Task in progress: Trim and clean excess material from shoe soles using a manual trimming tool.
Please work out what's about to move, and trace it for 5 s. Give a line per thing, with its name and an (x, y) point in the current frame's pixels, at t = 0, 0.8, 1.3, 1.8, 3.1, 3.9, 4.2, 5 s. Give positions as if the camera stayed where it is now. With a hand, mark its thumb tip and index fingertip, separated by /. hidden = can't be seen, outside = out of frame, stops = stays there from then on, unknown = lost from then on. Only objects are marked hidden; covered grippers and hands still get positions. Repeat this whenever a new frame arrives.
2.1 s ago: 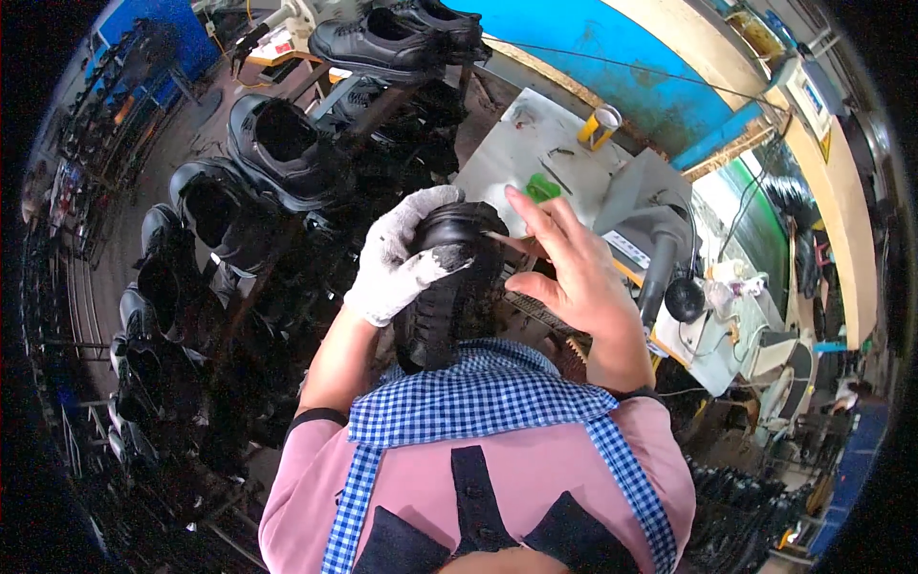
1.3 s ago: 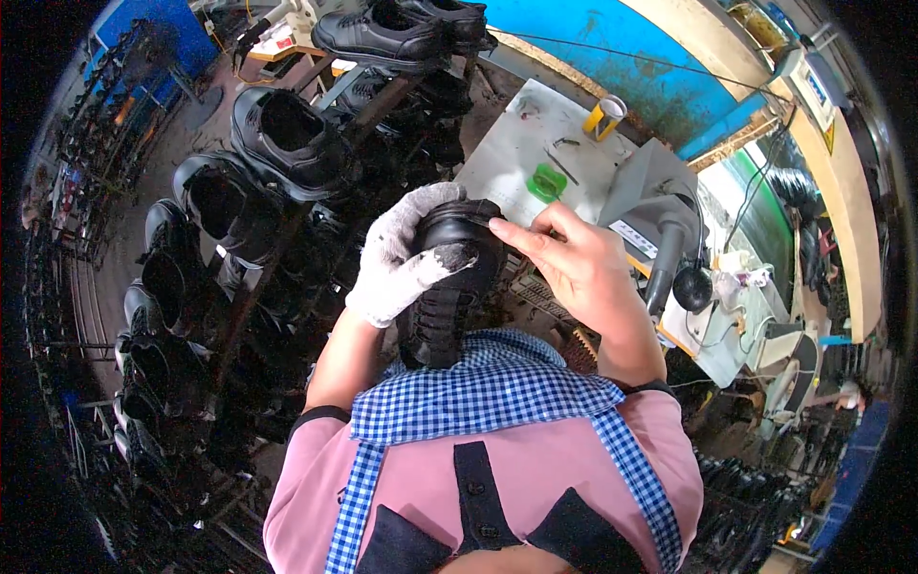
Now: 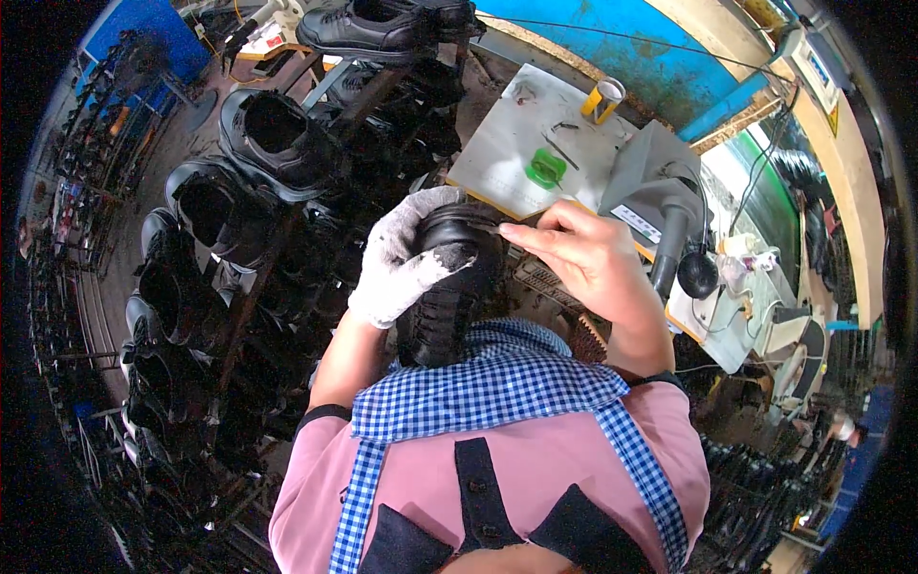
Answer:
black leather shoe: (450, 280) (454, 279) (451, 281) (451, 280) (420, 277) (429, 281) (429, 281) (406, 296)
thin metal trimming tool: (499, 228) (500, 222) (502, 227) (493, 216) (575, 211) (550, 208) (565, 197) (424, 233)
left hand: (468, 260)/(455, 198) (467, 254)/(458, 197) (465, 258)/(455, 198) (464, 255)/(452, 198) (415, 237)/(399, 212) (432, 236)/(421, 203) (423, 243)/(409, 207) (408, 266)/(386, 210)
right hand: (539, 251)/(510, 230) (541, 242)/(513, 223) (542, 246)/(517, 227) (519, 244)/(503, 222) (563, 202)/(562, 205) (556, 210)/(553, 211) (563, 190)/(565, 199) (476, 242)/(435, 231)

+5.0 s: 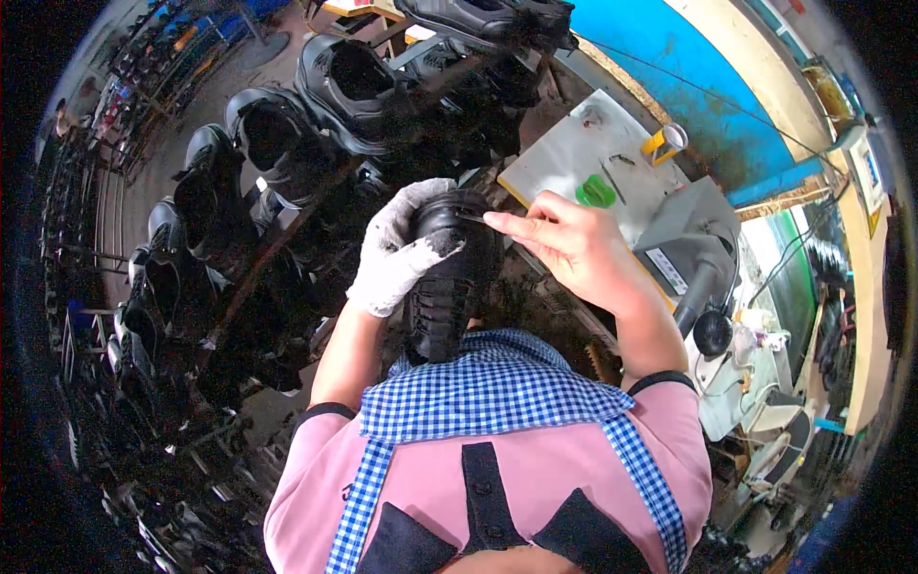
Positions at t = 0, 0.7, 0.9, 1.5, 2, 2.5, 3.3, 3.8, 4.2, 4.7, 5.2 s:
black leather shoe: (449, 273) (432, 279) (432, 277) (456, 267) (461, 251) (504, 138) (403, 46) stops
black leather shoe: (462, 19) (462, 19) (462, 19) (462, 19) (462, 19) (462, 19) (466, 11) (504, 58) (511, 178) (503, 235) (493, 264)
thin metal trimming tool: (480, 218) (466, 215) (469, 214) (501, 213) (567, 212) hidden hidden hidden hidden hidden (528, 222)
left hand: (457, 245)/(447, 187) (443, 248)/(432, 191) (445, 246)/(433, 190) (468, 245)/(463, 187) (469, 216)/(457, 158) (507, 177)/(473, 115) (438, 253)/(441, 221) (476, 190)/(482, 169) (481, 145)/(451, 118) (508, 211)/(506, 158) (503, 245)/(507, 188)
right hand: (526, 241)/(493, 219) (517, 237)/(480, 217) (521, 231)/(481, 212) (545, 237)/(519, 221) (548, 244)/(545, 210) (533, 240)/(533, 204) (495, 48)/(514, 22) (541, 131)/(564, 122) (541, 262)/(561, 258) (569, 248)/(573, 218) (570, 249)/(542, 225)

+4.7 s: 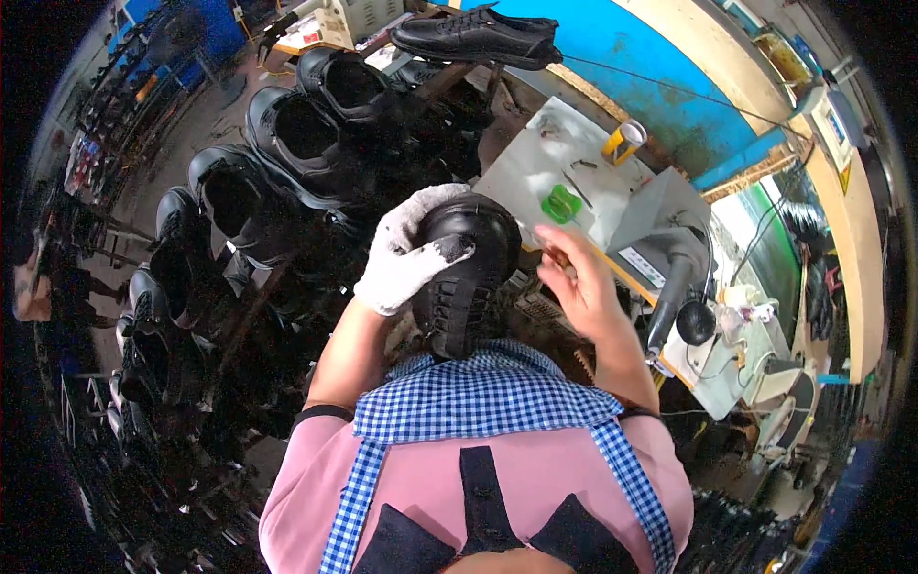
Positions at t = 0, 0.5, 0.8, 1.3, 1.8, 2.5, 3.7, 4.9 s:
black leather shoe: (465, 273) (457, 304) (455, 310) (458, 314) (436, 259) (539, 256) (488, 260) (440, 80)
thin metal trimming tool: hidden (489, 255) (503, 255) (495, 254) (568, 283) (625, 262) (509, 290) hidden
left hand: (468, 246)/(462, 191) (467, 281)/(465, 222) (467, 286)/(464, 228) (470, 288)/(468, 230) (398, 220)/(387, 175) (449, 246)/(468, 246) (501, 289)/(511, 258) (457, 289)/(468, 252)
right hand: (536, 270)/(536, 240) (534, 274)/(502, 257) (557, 273)/(524, 257) (545, 274)/(515, 256) (552, 293)/(552, 254) (564, 293)/(591, 237) (523, 270)/(526, 262) (510, 103)/(466, 127)

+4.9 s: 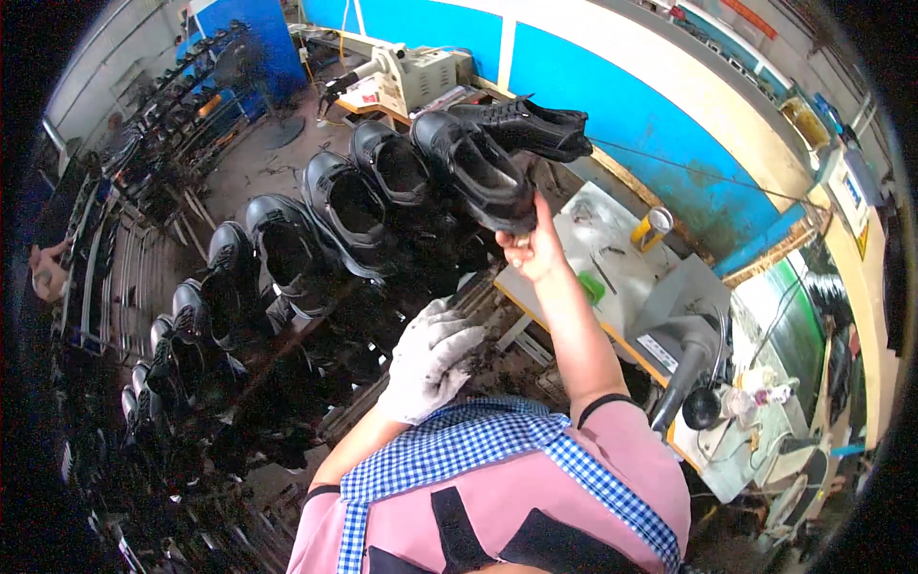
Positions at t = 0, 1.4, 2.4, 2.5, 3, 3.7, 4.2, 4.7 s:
black leather shoe: (475, 169) (453, 169) stops
black leather shoe: (528, 128) (521, 346) (488, 353) (493, 352) (490, 354) (491, 353) (473, 359) (448, 383)
thin metal trimming tool: hidden hidden (597, 308) (596, 307) (561, 309) (605, 302) (519, 310) (471, 333)
small white stick: hidden hidden hidden hidden (607, 315) (596, 307) (589, 301) (589, 301)
left hand: (470, 361)/(481, 331) (514, 310)/(508, 288) (476, 326)/(474, 306) (486, 322)/(482, 303) (506, 322)/(503, 305) (498, 322)/(493, 303) (476, 329)/(473, 304) (452, 359)/(449, 325)
right hand: (538, 193)/(497, 213) (510, 443)/(520, 436) (599, 308)/(599, 307) (603, 309)/(601, 309) (586, 310)/(581, 311) (613, 306)/(608, 308) (539, 328)/(530, 307) (504, 352)/(479, 334)

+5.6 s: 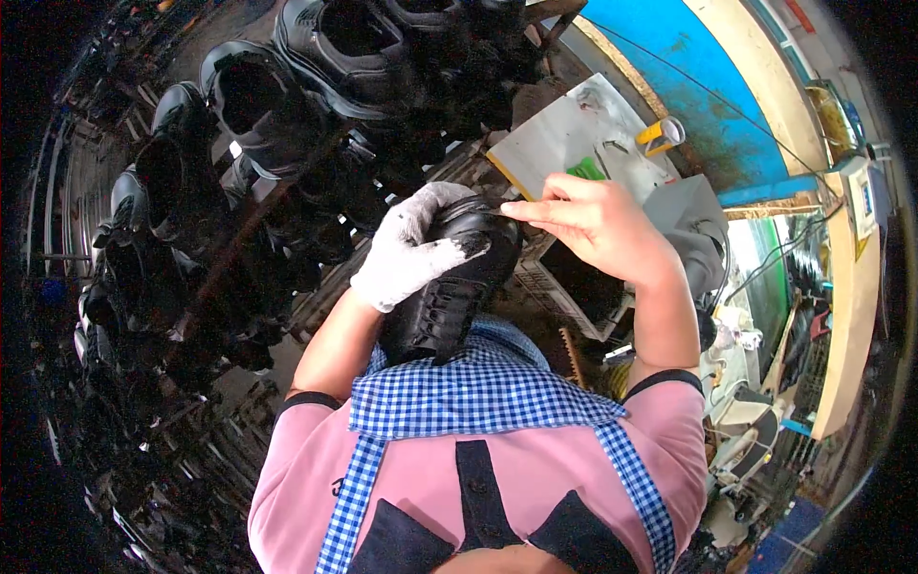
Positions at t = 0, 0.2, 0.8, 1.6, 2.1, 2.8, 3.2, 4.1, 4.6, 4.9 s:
black leather shoe: (452, 277) (447, 274) (446, 273) (456, 280) (468, 291) (463, 287) (459, 287) (458, 284) (508, 229) (541, 228)
thin metal trimming tool: (496, 210) (484, 198) (512, 208) (522, 221) (543, 236) (547, 241) (541, 242) (538, 215) (613, 243) (648, 258)
left hand: (479, 247)/(472, 200) (468, 237)/(458, 193) (468, 242)/(457, 195) (492, 258)/(484, 209) (514, 271)/(508, 219) (498, 268)/(493, 218) (491, 267)/(483, 216) (490, 259)/(482, 209) (435, 154)/(468, 151) (467, 201)/(486, 201)
right hand: (545, 224)/(510, 207) (532, 223)/(498, 202) (567, 230)/(532, 209) (576, 239)/(541, 222) (593, 251)/(568, 242) (589, 263)/(569, 244) (573, 268)/(556, 248) (569, 250)/(553, 223) (542, 327)/(600, 259) (580, 288)/(612, 239)

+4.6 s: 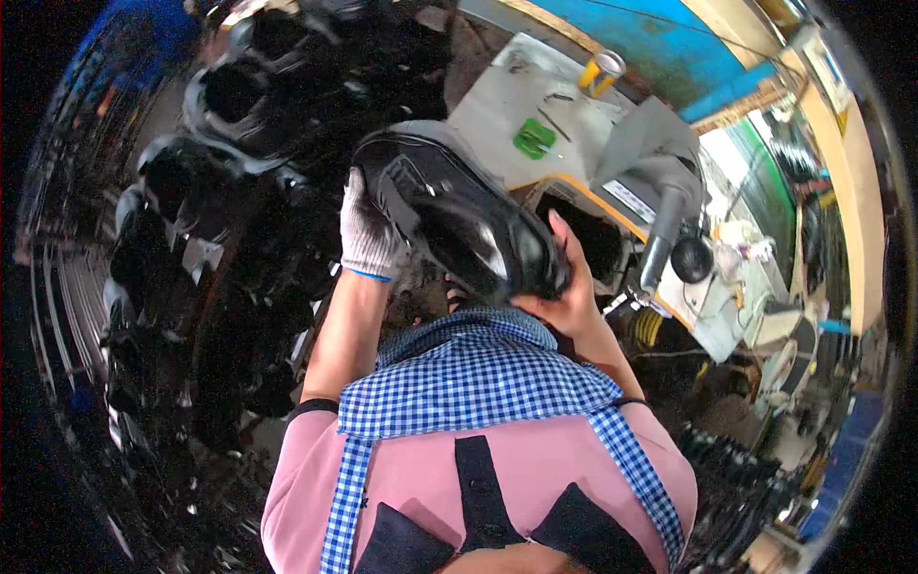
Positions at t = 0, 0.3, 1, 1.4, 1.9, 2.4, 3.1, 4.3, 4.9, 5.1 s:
black leather shoe: (456, 215) (495, 204) (448, 214) (463, 210) (431, 193) (486, 145) outside stops
black leather shoe: hidden hidden hidden hidden hidden hidden hidden (501, 258) (459, 234) (463, 234)
thin metal trimming tool: (542, 195) (590, 197) (483, 212) (551, 174) hidden hidden hidden hidden (494, 210) (502, 205)
left hand: (353, 171)/(386, 157) (406, 202)/(427, 196) (463, 239)/(472, 214) (471, 225)/(475, 205) (419, 194)/(415, 208) (488, 235)/(509, 204) (431, 225)/(431, 196) (470, 229)/(496, 223) (452, 244)/(454, 221) (452, 229)/(456, 208)
right hand: (508, 302)/(546, 215) (523, 253)/(546, 191) (493, 226)/(492, 192) (518, 195)/(517, 190) (531, 223)/(534, 218) (541, 178)/(498, 175) (459, 24)/(453, 37) (493, 256)/(533, 216) (483, 240)/(511, 205) (488, 228)/(516, 199)

